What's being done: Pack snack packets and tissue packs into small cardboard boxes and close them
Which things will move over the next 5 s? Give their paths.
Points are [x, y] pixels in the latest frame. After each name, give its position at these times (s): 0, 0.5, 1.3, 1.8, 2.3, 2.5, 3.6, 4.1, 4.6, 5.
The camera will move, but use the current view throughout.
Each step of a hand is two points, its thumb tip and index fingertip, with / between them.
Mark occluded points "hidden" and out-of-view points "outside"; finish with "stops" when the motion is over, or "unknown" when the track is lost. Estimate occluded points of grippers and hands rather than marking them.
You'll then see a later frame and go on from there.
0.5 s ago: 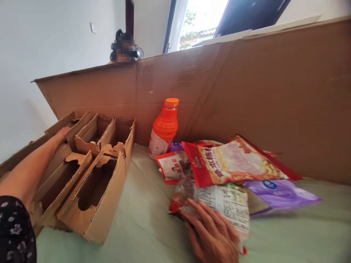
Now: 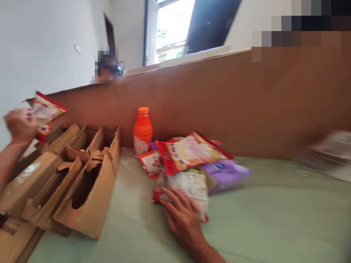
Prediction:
red and yellow snack packet: [45, 113] [175, 231] [269, 212] stops
small cardboard box: [87, 196] [87, 196] [87, 196] [87, 196] [87, 196] [87, 196] hidden hidden hidden outside
left hand: [38, 117]/[36, 116] [152, 241]/[164, 233] unknown
right hand: [166, 204]/[157, 200] [222, 262]/[178, 210] outside outside outside outside outside unknown

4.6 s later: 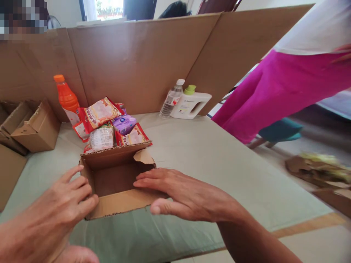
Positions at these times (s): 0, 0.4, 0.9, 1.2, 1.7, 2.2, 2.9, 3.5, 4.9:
red and yellow snack packet: [100, 113] [100, 113] [100, 113] [100, 113] [96, 117] [106, 90] [104, 178] [107, 178] hidden
small cardboard box: [118, 181] [104, 181] [103, 180] [107, 176] [109, 173] [109, 178] [109, 176] [110, 174] [98, 180]
left hand: [111, 260]/[100, 211] [77, 205]/[90, 202] [70, 190]/[79, 187] [92, 195]/[88, 163] [94, 202]/[91, 162] [98, 201]/[86, 178] [68, 189]/[60, 163] [84, 198]/[85, 188] [70, 195]/[74, 180]
right hand: [146, 212]/[132, 186] [136, 172]/[136, 161] [137, 170]/[142, 163] [135, 171]/[130, 149] [106, 114]/[96, 104] [120, 97]/[123, 99] [111, 166]/[106, 168] [142, 152]/[138, 153] [124, 197]/[117, 160]

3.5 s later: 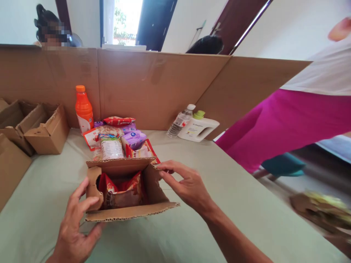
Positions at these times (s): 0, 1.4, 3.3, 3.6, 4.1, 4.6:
small cardboard box: [127, 190] [117, 195] [226, 147] [208, 149] stops
small cardboard box: [45, 130] [45, 130] [45, 130] [45, 130] [47, 133] [46, 180]
left hand: [95, 212]/[98, 201] [80, 206]/[85, 190] [150, 222]/[158, 205] [91, 195]/[95, 185] [53, 136]/[46, 125] [23, 205]/[26, 198]
right hand: [160, 171]/[155, 170] [139, 219]/[131, 175] [240, 140]/[261, 141] [157, 168]/[153, 161] [112, 182]/[103, 170] [112, 180]/[104, 171]

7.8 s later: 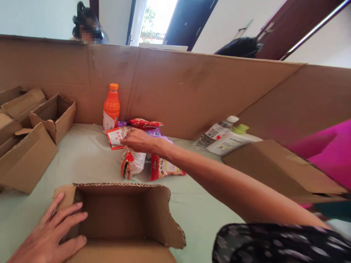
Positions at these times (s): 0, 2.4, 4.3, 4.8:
clear snack bag with white label: [133, 160] [110, 223] hidden hidden
small cardboard box: [121, 219] [128, 222] [126, 211] [131, 209]
left hand: [69, 237]/[87, 223] [80, 241]/[80, 236] [88, 217]/[96, 201] unknown
right hand: [130, 145]/[128, 147] [109, 219]/[93, 209] [155, 255]/[142, 205] [148, 239]/[134, 196]

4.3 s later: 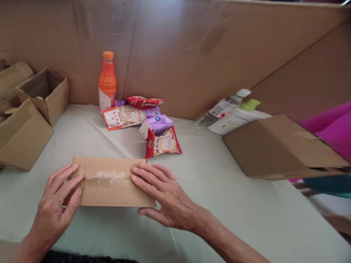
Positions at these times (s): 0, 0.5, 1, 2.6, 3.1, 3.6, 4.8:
red and yellow snack packet: [163, 143] [163, 143] [163, 143] [163, 143] [163, 143] [159, 142] [114, 174]
small cardboard box: [110, 181] [97, 176] [225, 211] hidden [346, 217] stops
small cardboard box: [23, 135] hidden hidden [13, 142] [109, 175] [138, 179] [125, 184]
right hand: [140, 218]/[130, 178] [135, 206]/[124, 171] outside/[294, 221] unknown

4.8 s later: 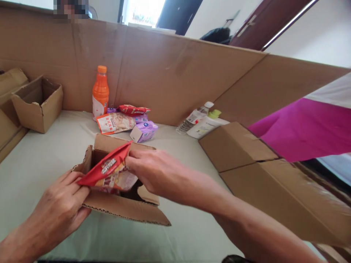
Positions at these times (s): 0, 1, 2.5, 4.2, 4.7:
red and yellow snack packet: [112, 172] [115, 181] hidden hidden hidden
small cardboard box: [121, 183] [122, 181] [166, 171] [215, 141] [215, 141]
small cardboard box: [38, 104] [38, 104] hidden [76, 144] [120, 164]
left hand: [83, 196]/[91, 193] [80, 196]/[92, 190] [127, 173]/[142, 163] [63, 144]/[66, 141] [95, 168]/[105, 175]
right hand: [143, 169]/[129, 174] [126, 170]/[113, 164] [183, 201]/[182, 170] [161, 170]/[158, 164] [144, 133]/[137, 125]

